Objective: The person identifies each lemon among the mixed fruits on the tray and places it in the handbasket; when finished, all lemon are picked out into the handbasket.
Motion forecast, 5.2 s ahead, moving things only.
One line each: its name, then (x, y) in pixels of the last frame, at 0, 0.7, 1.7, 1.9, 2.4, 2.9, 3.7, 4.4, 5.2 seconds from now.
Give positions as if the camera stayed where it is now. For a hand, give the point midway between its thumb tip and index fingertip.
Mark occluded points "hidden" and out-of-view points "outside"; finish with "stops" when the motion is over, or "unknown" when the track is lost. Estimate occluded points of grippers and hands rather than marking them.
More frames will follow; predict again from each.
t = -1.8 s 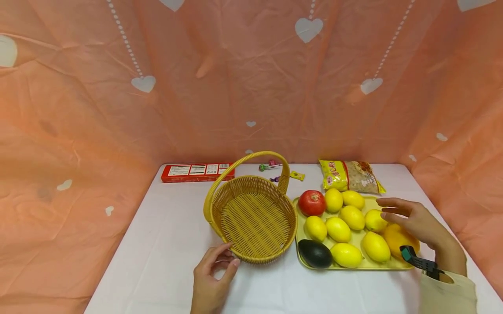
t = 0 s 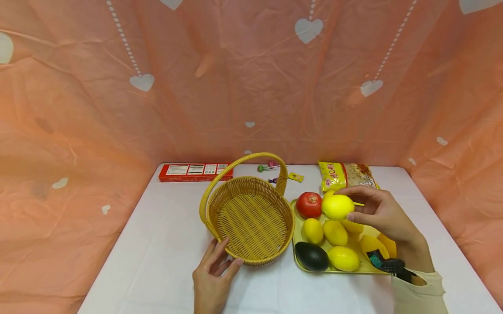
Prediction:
yellow lemon: (338, 207) (267, 242) (244, 205) stops
yellow lemon: (372, 247) (372, 247) (372, 247) (372, 247) (372, 247) (375, 249) (369, 247) (345, 219) (263, 236)
large orange-yellow fruit: (390, 244) (390, 244) (390, 244) (390, 244) (390, 244) (387, 228) (386, 219) stops
right hand: (340, 206) (268, 238) (331, 234) (368, 243) (393, 253) (380, 246) (370, 243) (348, 218) (262, 234)

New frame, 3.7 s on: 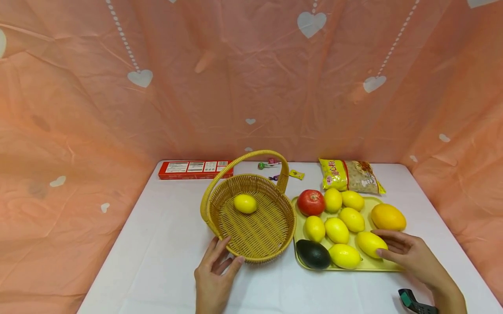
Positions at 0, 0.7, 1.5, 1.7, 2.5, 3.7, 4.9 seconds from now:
yellow lemon: (372, 245) (348, 217) (268, 235) (267, 242) (255, 226) stops
yellow lemon: (352, 220) (352, 220) (352, 220) (352, 220) (352, 220) (352, 220) (333, 205)
right hand: (372, 241) (351, 217) (264, 233) (259, 241) (287, 225) (364, 222) (335, 205)

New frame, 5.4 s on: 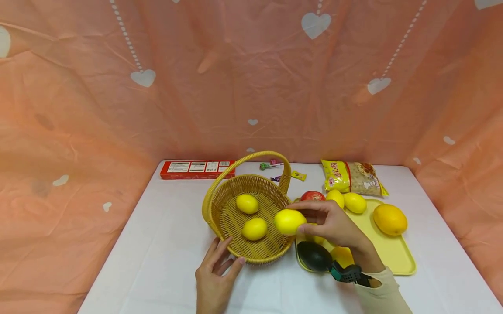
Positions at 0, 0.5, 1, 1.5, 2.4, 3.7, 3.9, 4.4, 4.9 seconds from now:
yellow lemon: (290, 222) (271, 236) (258, 246) (262, 243) stops
yellow lemon: (343, 256) (343, 256) (343, 256) (343, 256) (343, 256) (348, 257) (350, 253) (320, 231) (288, 233)
right hand: (290, 219) (270, 232) (254, 244) (264, 234) (348, 234) (349, 253) (352, 248) (322, 228) (288, 229)

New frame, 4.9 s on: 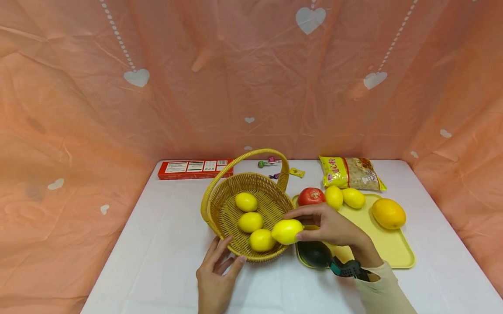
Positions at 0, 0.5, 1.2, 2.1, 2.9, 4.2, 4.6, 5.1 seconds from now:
yellow lemon: (288, 231) (273, 234) (238, 242) stops
yellow lemon: (338, 228) (338, 228) (338, 228) (338, 228) (344, 240) (289, 231) (275, 241) (264, 249)
right hand: (287, 227) (268, 233) (269, 232) (328, 216) (341, 236) (285, 225) (267, 237) (254, 239)

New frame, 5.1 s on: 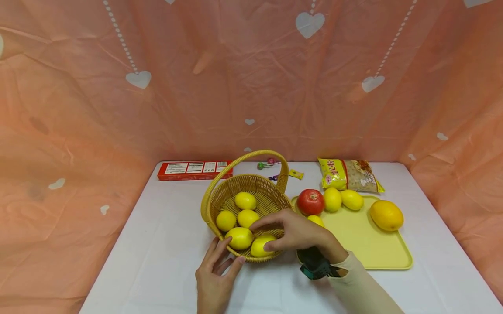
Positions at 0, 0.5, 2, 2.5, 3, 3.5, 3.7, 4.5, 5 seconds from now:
yellow lemon: (264, 247) (260, 224) stops
yellow lemon: (315, 222) (315, 222) (319, 221) (295, 219) (280, 230) (257, 244) (251, 245) stops
right hand: (254, 240) (291, 224) (320, 218) (295, 216) (275, 228) (253, 242) (246, 244) (290, 207) (342, 189)

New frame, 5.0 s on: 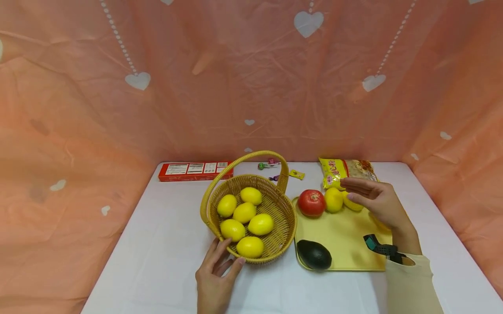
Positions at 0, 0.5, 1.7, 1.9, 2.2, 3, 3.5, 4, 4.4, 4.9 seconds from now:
yellow lemon: (353, 202) (352, 200) (338, 193) (322, 203) (302, 218) (269, 246) stops
right hand: (343, 189) (349, 192) (338, 190) (322, 199) (299, 214) (260, 243) (287, 220) (332, 195) (337, 194) (326, 199)

